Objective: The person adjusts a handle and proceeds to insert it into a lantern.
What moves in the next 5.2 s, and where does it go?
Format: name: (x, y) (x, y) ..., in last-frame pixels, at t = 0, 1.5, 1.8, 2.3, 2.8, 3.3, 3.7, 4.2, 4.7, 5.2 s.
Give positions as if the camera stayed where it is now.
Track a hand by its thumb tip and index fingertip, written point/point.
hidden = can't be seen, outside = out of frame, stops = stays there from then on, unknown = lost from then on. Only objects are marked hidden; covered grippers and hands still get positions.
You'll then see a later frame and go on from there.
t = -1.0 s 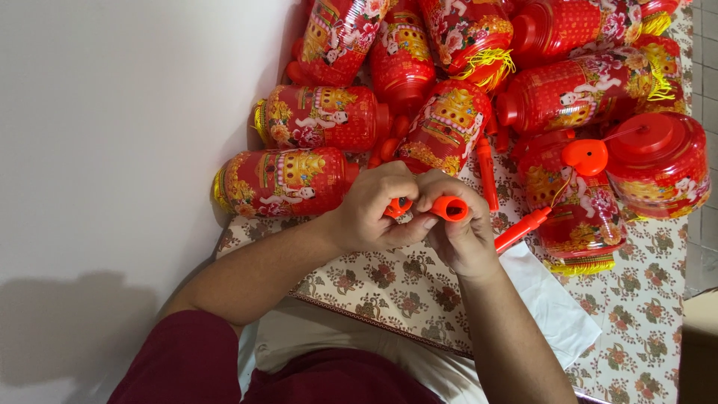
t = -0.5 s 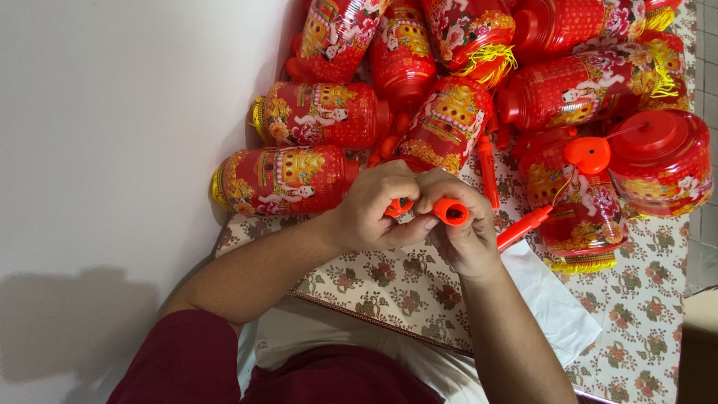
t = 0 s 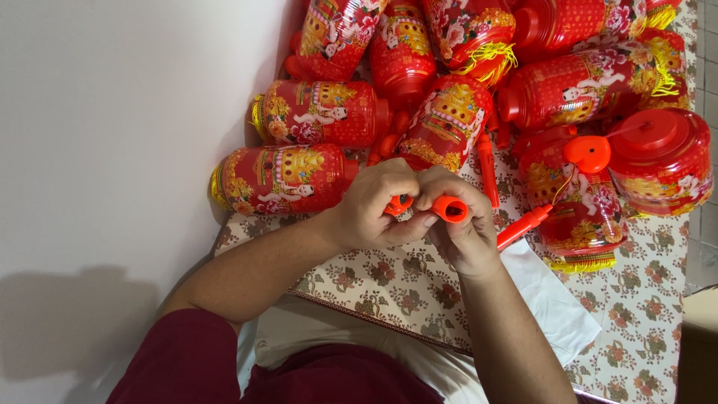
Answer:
red plastic handle tube: (451, 210) (457, 169) (461, 164) (456, 174) (466, 183) (466, 183) (470, 178) (462, 182) (494, 164) (502, 155)
red handle cap with heart pendant: (398, 204) (409, 157) (409, 156) (410, 162) (415, 163) (420, 166) (413, 158) (413, 168) (420, 173) (430, 196)
red lantern with yellow tassel: (283, 178) (283, 178) (283, 178) (283, 178) (283, 178) (283, 178) (283, 178) (283, 178) (283, 178) (284, 199)
left hand: (432, 214)/(418, 196) (404, 166)/(412, 141) (410, 167)/(412, 141) (405, 169)/(407, 147) (410, 169)/(415, 153) (415, 176)/(420, 160) (411, 166)/(413, 146) (406, 175)/(410, 160) (413, 178)/(411, 172) (428, 191)/(435, 198)
right hand: (463, 212)/(418, 203) (442, 173)/(450, 148) (446, 166)/(449, 147) (450, 176)/(455, 165) (437, 210)/(468, 164) (492, 186)/(484, 167) (448, 188)/(470, 167) (455, 191)/(453, 183) (480, 185)/(476, 164) (452, 194)/(448, 168)

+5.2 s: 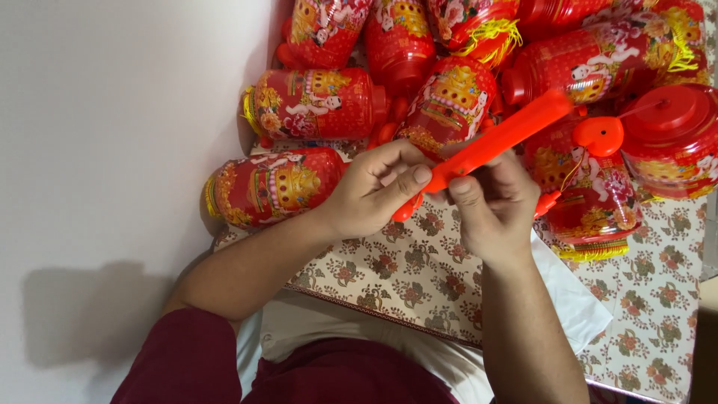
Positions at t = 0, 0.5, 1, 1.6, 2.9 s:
red plastic handle tube: (507, 134) (645, 141) (640, 151) (607, 151) (546, 127)
red handle cap with heart pendant: (432, 180) (552, 152) (536, 160) (502, 158) (445, 122)
red lantern with yellow tassel: (277, 186) (315, 170) (335, 201) (336, 189) (356, 193)
left hand: (430, 174)/(437, 182) (427, 229)/(430, 161) (373, 254)/(402, 177) (373, 237)/(401, 157) (446, 134)/(465, 114)
right hand: (455, 177)/(450, 149) (606, 151)/(621, 126) (588, 161)/(592, 141) (552, 166)/(543, 137) (527, 164)/(530, 157)

